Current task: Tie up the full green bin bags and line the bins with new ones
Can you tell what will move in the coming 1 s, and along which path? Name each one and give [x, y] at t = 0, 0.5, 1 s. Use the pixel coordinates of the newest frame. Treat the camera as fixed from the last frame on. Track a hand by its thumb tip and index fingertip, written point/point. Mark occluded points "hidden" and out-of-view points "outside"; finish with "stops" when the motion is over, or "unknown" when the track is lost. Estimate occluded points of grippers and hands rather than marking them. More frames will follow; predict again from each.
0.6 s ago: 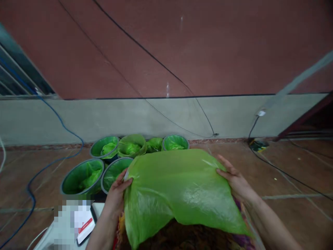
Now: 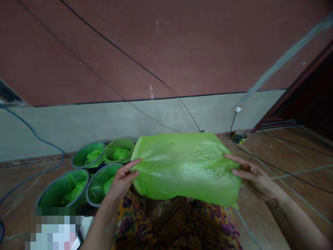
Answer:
green plastic bin bag: [185, 167] [186, 174] [198, 175]
left hand: [140, 172]/[141, 161] [139, 172]/[144, 164] [140, 163]/[140, 160]
right hand: [230, 171]/[223, 156] [228, 171]/[225, 170] [256, 167]/[250, 169]

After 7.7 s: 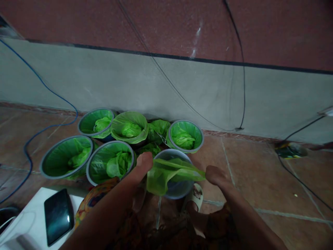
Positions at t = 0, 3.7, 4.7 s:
left hand: [150, 160]/[151, 160] [160, 151]/[161, 152] unknown
right hand: [203, 172]/[204, 176] [188, 155]/[187, 158] [195, 171]/[191, 170]

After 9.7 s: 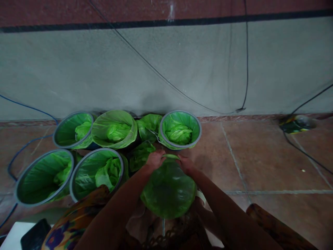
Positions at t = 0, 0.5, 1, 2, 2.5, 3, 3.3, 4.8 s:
green plastic bin bag: [169, 186] [169, 179] [169, 181] [170, 181] [170, 181] [169, 181] [167, 177] [169, 180]
grey-blue plastic bin: [169, 191] [169, 184] [169, 186] [170, 186] [170, 186] [169, 186] [167, 182] [169, 186]
left hand: [165, 158]/[166, 156] [163, 154]/[157, 145] [159, 157]/[158, 156] [166, 152]/[168, 154] [171, 153]/[169, 152] [160, 157]/[160, 152] [161, 155]/[157, 146] [169, 153]/[166, 152]
right hand: [175, 160]/[175, 161] [192, 172]/[194, 170] [183, 158]/[181, 160] [181, 155]/[180, 157] [181, 153]/[180, 152] [181, 159]/[181, 160] [191, 171]/[192, 171] [176, 154]/[176, 154]

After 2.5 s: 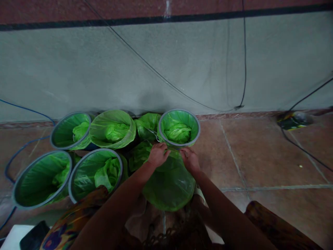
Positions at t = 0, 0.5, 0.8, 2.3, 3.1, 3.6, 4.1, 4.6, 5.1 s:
left hand: [170, 153]/[168, 151] [160, 157]/[159, 151] [160, 155]/[156, 146] [168, 152]/[166, 151] [163, 145]/[163, 150] [161, 156]/[160, 154] [160, 151]/[156, 144] [162, 152]/[160, 154] [157, 152]/[153, 145]
right hand: [180, 152]/[179, 151] [180, 158]/[180, 159] [190, 170]/[192, 170] [175, 153]/[175, 153] [189, 155]/[188, 156] unknown

